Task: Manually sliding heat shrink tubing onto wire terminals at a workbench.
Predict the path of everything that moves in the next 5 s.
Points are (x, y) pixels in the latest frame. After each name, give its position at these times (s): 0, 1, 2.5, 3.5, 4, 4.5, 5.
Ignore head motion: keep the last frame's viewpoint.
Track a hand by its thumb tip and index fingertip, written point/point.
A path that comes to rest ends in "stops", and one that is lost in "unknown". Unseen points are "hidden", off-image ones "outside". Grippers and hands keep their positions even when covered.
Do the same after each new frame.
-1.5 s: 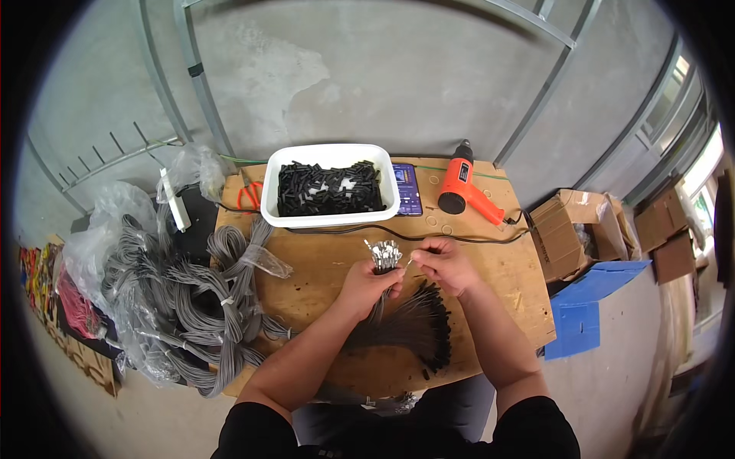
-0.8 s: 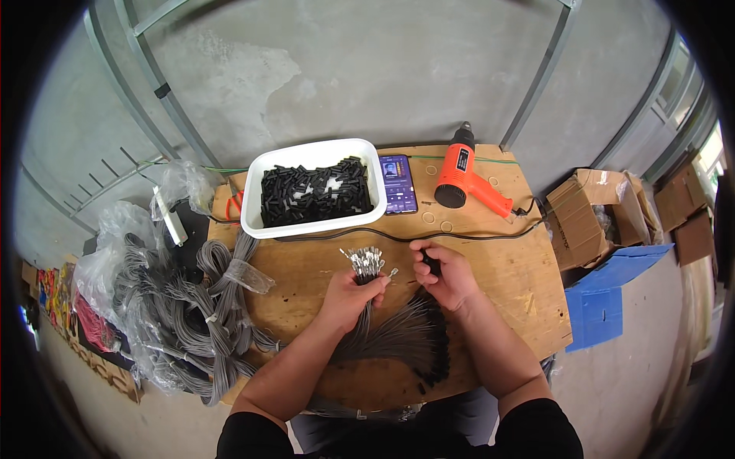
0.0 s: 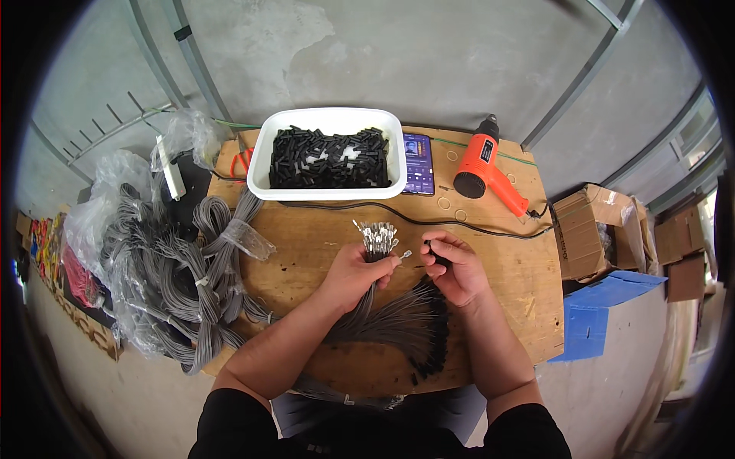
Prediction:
black heat shrink tube: (427, 243) (416, 252) (417, 260) (422, 266) hidden hidden hidden
left hand: (395, 261)/(394, 260) (398, 263)/(397, 265) (401, 265)/(399, 269) (404, 272)/(408, 266) (408, 279)/(409, 270) (401, 267)/(401, 264) (396, 263)/(393, 267)
right hand: (437, 242)/(430, 238) (422, 253)/(419, 241) (429, 248)/(423, 250) (444, 239)/(439, 238) (424, 253)/(420, 248) (422, 254)/(422, 252) (434, 247)/(426, 237)

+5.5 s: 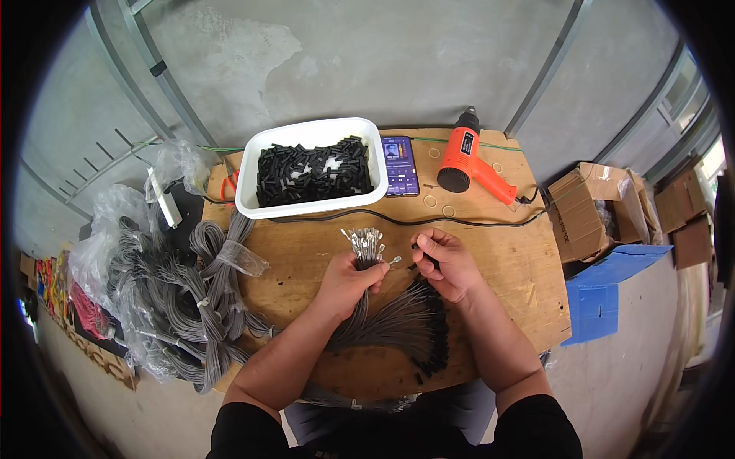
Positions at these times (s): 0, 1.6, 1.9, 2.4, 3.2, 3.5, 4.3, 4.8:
handful of black heat shrink tubes: (433, 263) (436, 247) (432, 265) (431, 271) (442, 255) (438, 247) (428, 255) (435, 260)
black heat shrink tube: (416, 246) (408, 253) (410, 254) (404, 260) (409, 265) (409, 265) hidden hidden
right hand: (423, 238)/(416, 240) (415, 245)/(412, 244) (420, 242)/(412, 248) (415, 247)/(407, 253) (429, 235)/(425, 236) (418, 249)/(417, 245) (408, 263)/(407, 263) (420, 245)/(413, 244)

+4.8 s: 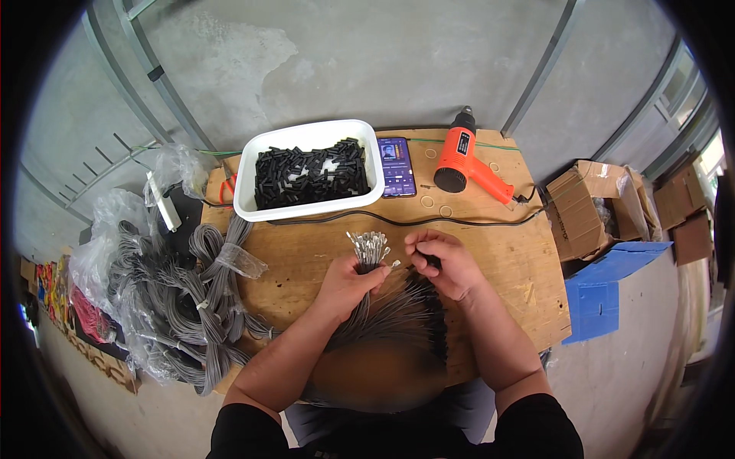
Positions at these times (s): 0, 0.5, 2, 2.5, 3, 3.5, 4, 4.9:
black heat shrink tube: hidden (426, 236) (400, 255) (401, 259) (402, 259) (402, 261) (399, 265) (399, 267)
right hand: (417, 245)/(410, 245) (430, 234)/(423, 227) (405, 258)/(402, 249) (405, 256)/(400, 250) (407, 254)/(405, 250) (412, 248)/(404, 252) (408, 253)/(402, 258) (409, 254)/(402, 259)

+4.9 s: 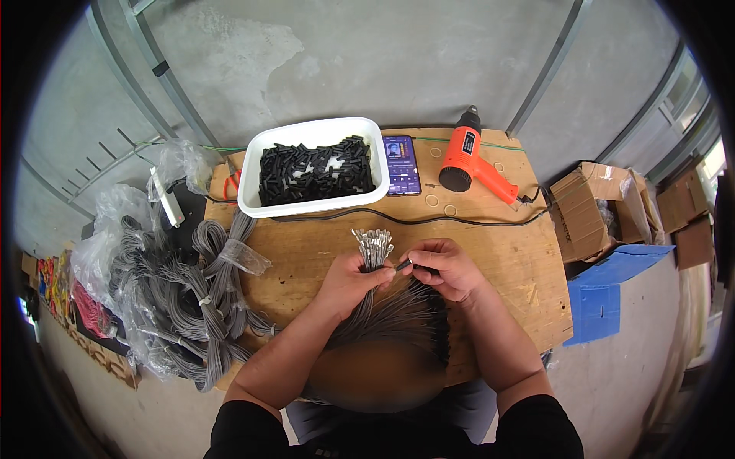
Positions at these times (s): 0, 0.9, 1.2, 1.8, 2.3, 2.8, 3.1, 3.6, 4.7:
handful of black heat shrink tubes: (428, 270) (431, 254) (427, 255) (437, 256) (432, 249) (433, 250) (433, 250) (437, 249) (429, 270)
black heat shrink tube: hidden hidden hidden (423, 239) (409, 252) (405, 253) (406, 256) (408, 256) (403, 261)
right hand: (414, 252)/(406, 257) (410, 257)/(409, 256) (408, 260)/(406, 257) (430, 232)/(425, 234) (412, 254)/(410, 246) (411, 254)/(407, 245) (411, 252)/(407, 244) (413, 251)/(410, 246) (414, 249)/(406, 254)

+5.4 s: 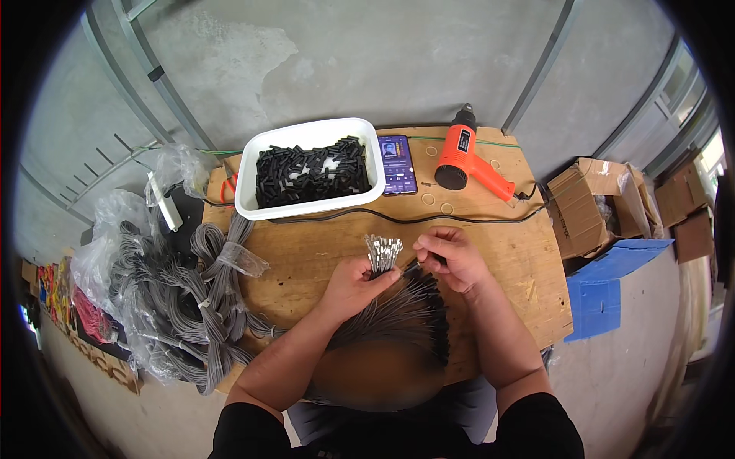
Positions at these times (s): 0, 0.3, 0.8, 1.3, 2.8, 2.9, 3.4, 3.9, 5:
bundle of grey wires with metal terminals: (380, 267) (380, 268) (381, 267) (372, 263) stops
handful of black heat shrink tubes: (440, 258) (437, 253) (433, 245) (425, 251) (433, 249) stops
black heat shrink tube: hidden hidden hidden hidden (421, 235) (420, 235) (404, 251) stops
left hand: (394, 274)/(394, 276) (395, 276)/(395, 273) (396, 278)/(400, 273) (390, 267)/(391, 266) (386, 262)/(384, 266) (385, 262)/(383, 266) (385, 262)/(383, 264) (384, 259)/(383, 263) (388, 262)/(386, 269)
right hand: (421, 241)/(417, 245) (413, 244)/(409, 242) (412, 249)/(411, 244) (405, 260)/(408, 256) (428, 228)/(416, 223) (427, 230)/(417, 225) (412, 248)/(409, 244) (410, 253)/(408, 246) (409, 255)/(406, 248)

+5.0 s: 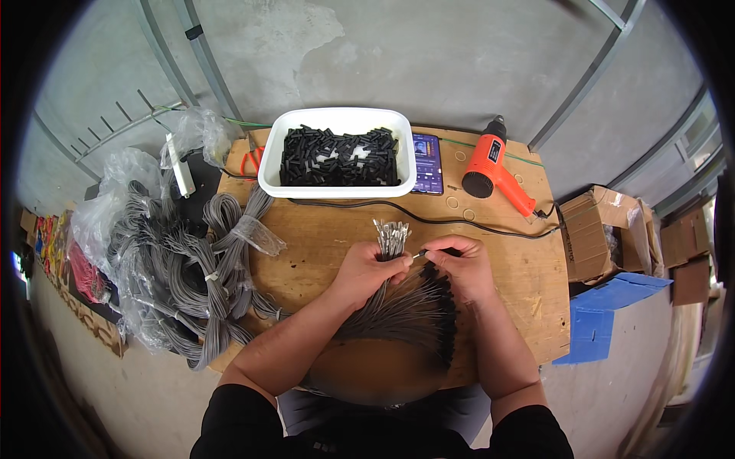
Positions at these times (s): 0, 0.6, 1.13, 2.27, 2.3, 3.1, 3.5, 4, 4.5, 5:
handful of black heat shrink tubes: (452, 252) (450, 263) (445, 268) (451, 250) (451, 250) (448, 249) (458, 249) (451, 266) (448, 250) (450, 250)
black heat shrink tube: hidden hidden hidden hidden hidden hidden (449, 232) (429, 247) (422, 251) (423, 254)
left hand: (408, 258)/(405, 265) (408, 263)/(408, 264) (407, 265)/(408, 264) (413, 272)/(415, 269) (413, 273)/(415, 269) (408, 266)/(409, 262) stops
right hand: (429, 254)/(428, 248) (442, 241)/(433, 245) (437, 248)/(431, 252) (430, 251)/(429, 243) (430, 252)/(428, 245) (433, 254)/(433, 248) (455, 230)/(451, 225) (437, 242)/(429, 239) (429, 252)/(428, 246) (429, 251)/(426, 244)

